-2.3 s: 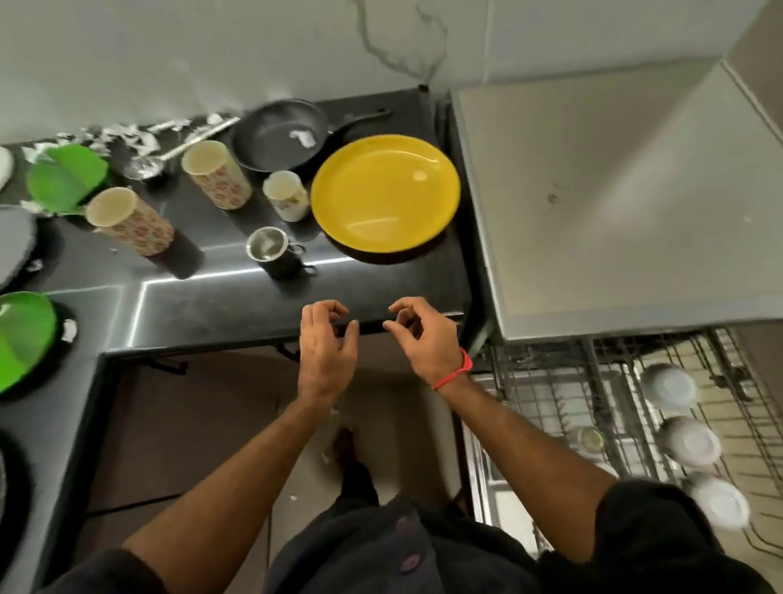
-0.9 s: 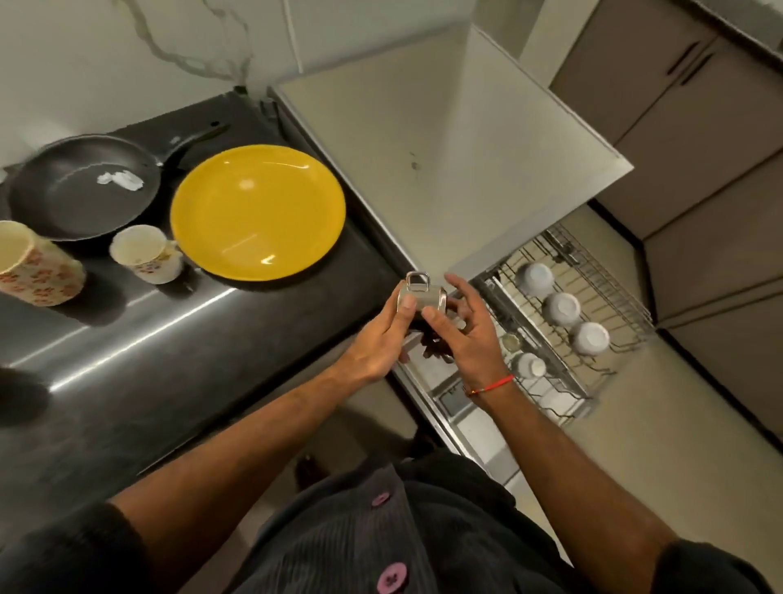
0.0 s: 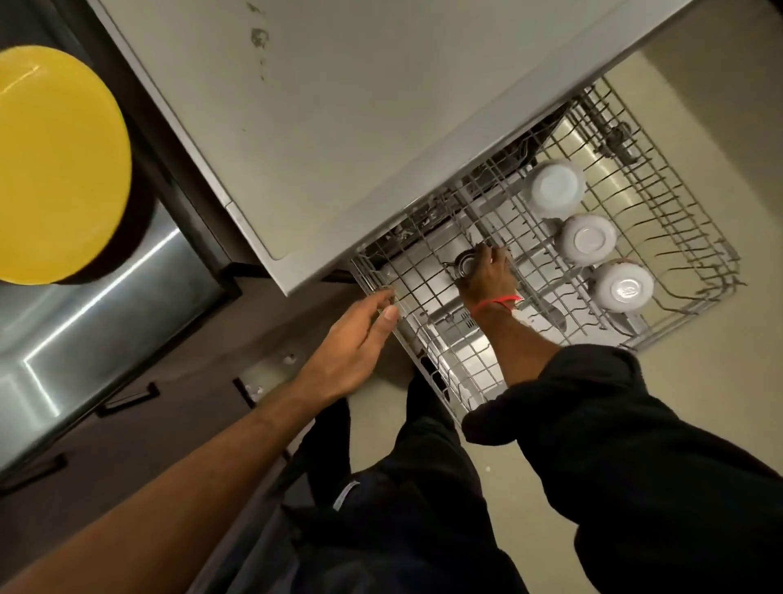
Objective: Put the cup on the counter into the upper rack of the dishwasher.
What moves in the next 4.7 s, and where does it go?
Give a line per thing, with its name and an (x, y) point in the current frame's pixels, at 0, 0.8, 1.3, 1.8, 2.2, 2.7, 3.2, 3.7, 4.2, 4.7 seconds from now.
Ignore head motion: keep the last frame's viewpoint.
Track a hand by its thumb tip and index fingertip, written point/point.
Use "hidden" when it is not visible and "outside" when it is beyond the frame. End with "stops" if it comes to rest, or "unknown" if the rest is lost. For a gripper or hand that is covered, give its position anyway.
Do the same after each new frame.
small white cup: outside outside outside outside outside (158, 324) (462, 253) (433, 237) (442, 229) (444, 232)
left hand: (394, 307)/(392, 288) (339, 313)/(351, 293) (40, 337)/(56, 345) outside outside (84, 310)/(164, 308) (387, 295)/(394, 295) (365, 316)/(371, 311) (352, 328)/(362, 324) (334, 343)/(348, 333)
right hand: (457, 285)/(481, 249) (454, 290)/(456, 280) (107, 322)/(97, 319) outside outside (143, 361)/(166, 293) (442, 270)/(475, 234) (424, 253)/(443, 218) (426, 246)/(450, 213) (441, 268)/(461, 235)

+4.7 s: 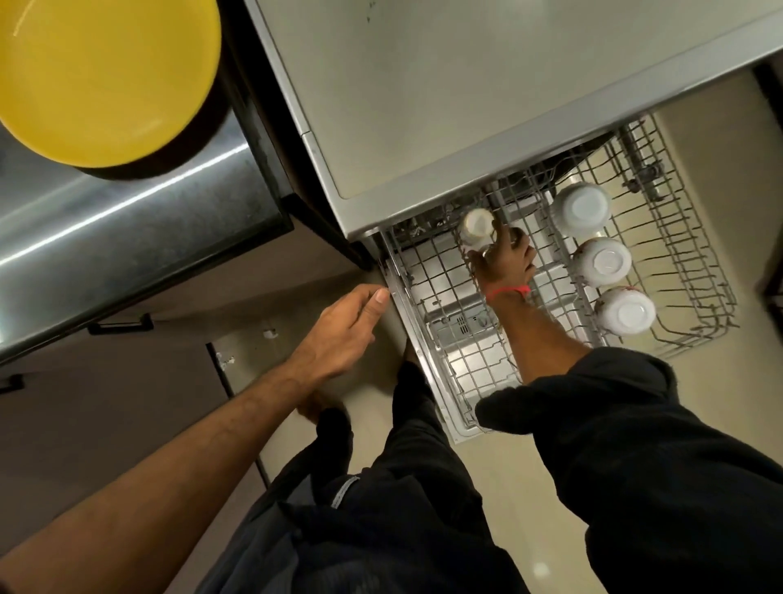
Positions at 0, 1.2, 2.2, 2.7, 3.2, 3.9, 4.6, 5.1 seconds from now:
red floral mug: outside outside outside (153, 382) (503, 376) (465, 351) hidden hidden
left hand: (379, 296)/(387, 293) outside outside (38, 441)/(19, 339) (346, 434)/(343, 380) (408, 435)/(403, 385) (351, 415)/(321, 357) (22, 344)/outside
right hand: (471, 258)/(496, 231) outside outside (104, 406)/(162, 359) (488, 399)/(526, 372) (460, 379)/(466, 335) (416, 381)/(409, 339) (69, 312)/(42, 278)

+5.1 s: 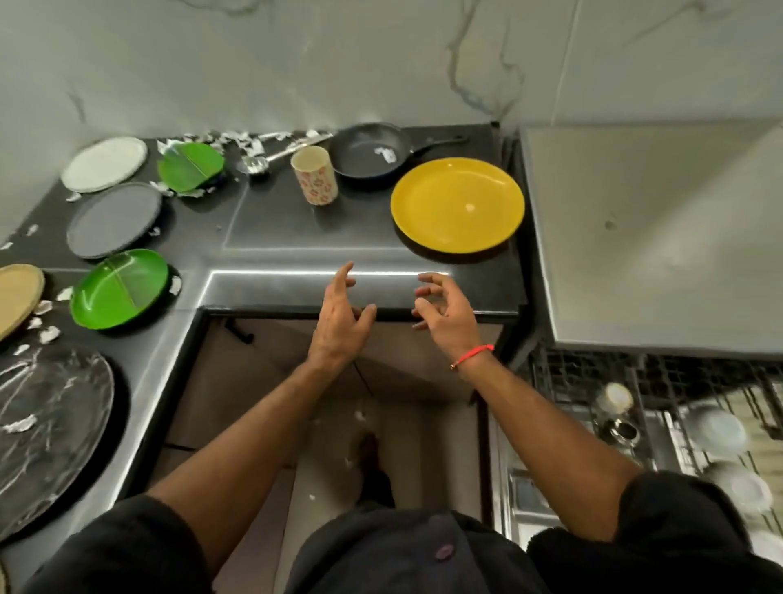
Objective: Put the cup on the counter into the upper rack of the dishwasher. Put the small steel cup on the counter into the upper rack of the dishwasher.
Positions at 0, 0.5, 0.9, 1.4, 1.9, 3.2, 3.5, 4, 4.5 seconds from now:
red floral mug: (314, 175) (314, 175) (316, 168) (402, 256) (599, 411) (580, 451) (586, 452) hidden hidden
left hand: (373, 306)/(351, 262) (312, 200)/(281, 167) (326, 172)/(294, 138) (384, 221)/(403, 259) (579, 372)/(579, 446) (521, 429)/(515, 412) (491, 417)/(487, 398) (381, 417)/(373, 392) (134, 470)/(116, 449)
right hand: (419, 300)/(418, 280) (339, 224)/(347, 199) (346, 215)/(356, 192) (378, 238)/(414, 212) (602, 422)/(635, 379) (578, 475)/(592, 421) (584, 449)/(594, 416) (443, 403)/(434, 388) (211, 439)/(187, 415)

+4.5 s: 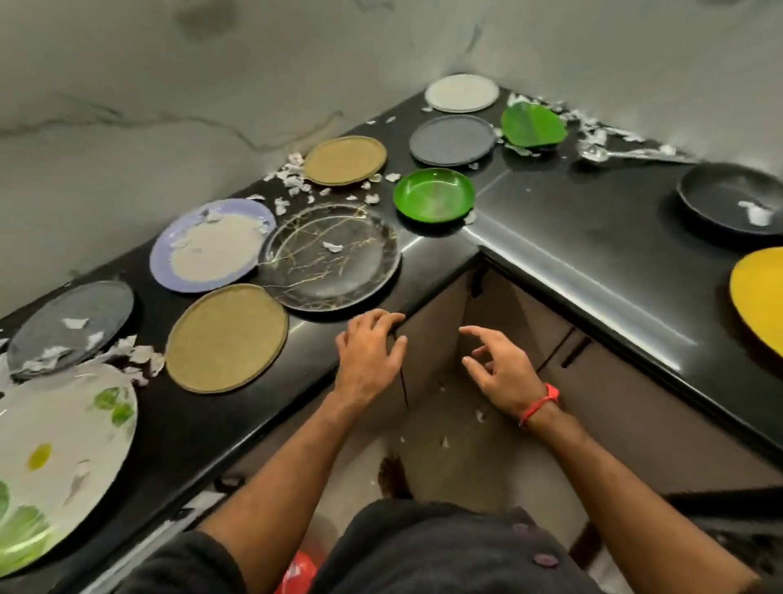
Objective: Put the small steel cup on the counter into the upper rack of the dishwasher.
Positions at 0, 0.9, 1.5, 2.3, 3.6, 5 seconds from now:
left hand: (397, 336)/(393, 312) (325, 317)/(310, 290) (426, 261)/(427, 232) (493, 196)/(486, 171) (112, 447)/(61, 450) outside
right hand: (460, 358)/(455, 327) (382, 269)/(404, 264) (494, 219)/(508, 212) (526, 161)/(544, 145) (152, 367)/(124, 356) outside

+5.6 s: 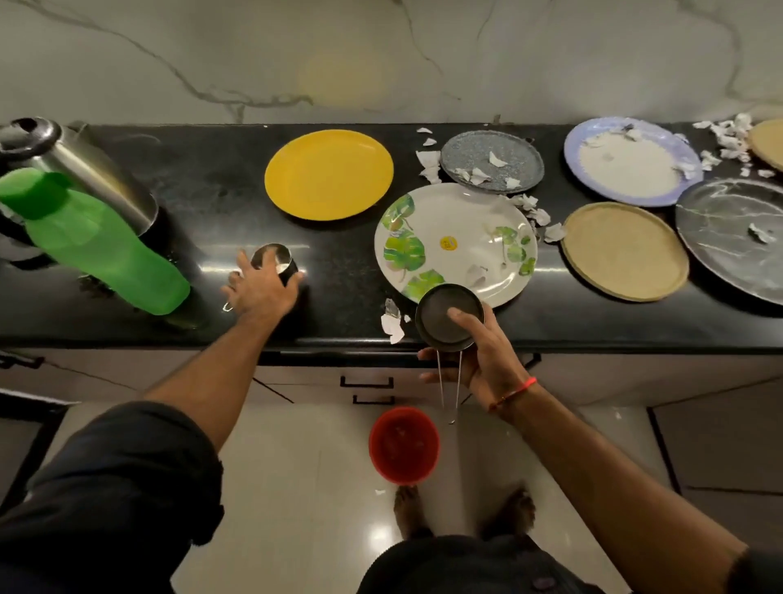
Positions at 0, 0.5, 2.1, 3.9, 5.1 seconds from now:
larger steel measuring cup: (448, 316) (599, 408) hidden outside outside
smaller steel measuring cup: (275, 262) (479, 339) outside outside outside
left hand: (301, 278)/(275, 262) (494, 368)/(468, 325) outside outside outside
right hand: (453, 315)/(454, 301) (649, 409)/(577, 396) outside outside outside

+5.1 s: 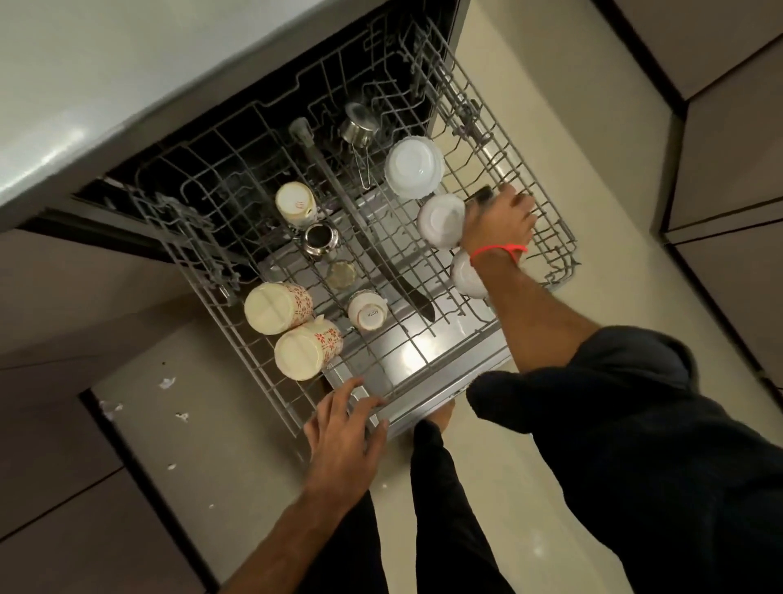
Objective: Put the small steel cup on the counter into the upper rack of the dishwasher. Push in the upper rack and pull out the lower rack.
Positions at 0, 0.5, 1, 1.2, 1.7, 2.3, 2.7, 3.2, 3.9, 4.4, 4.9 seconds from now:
larger steel measuring cup: (485, 198) (472, 197) (458, 195) (439, 188) (354, 217) (356, 224) stops
upper dishwasher rack: (361, 233) (361, 233) (361, 233) (361, 233) (361, 233) (361, 233) (349, 216) (322, 164) (295, 132) (284, 126) (267, 89)
left hand: (386, 421)/(385, 399) (378, 423)/(380, 404) (371, 427)/(373, 409) (370, 425)/(373, 406) (371, 438)/(374, 413) (357, 438)/(386, 395) (345, 427)/(370, 391) (295, 329)/(311, 307) (258, 224)/(237, 202) (271, 217)/(235, 192) (303, 248)/(272, 250)

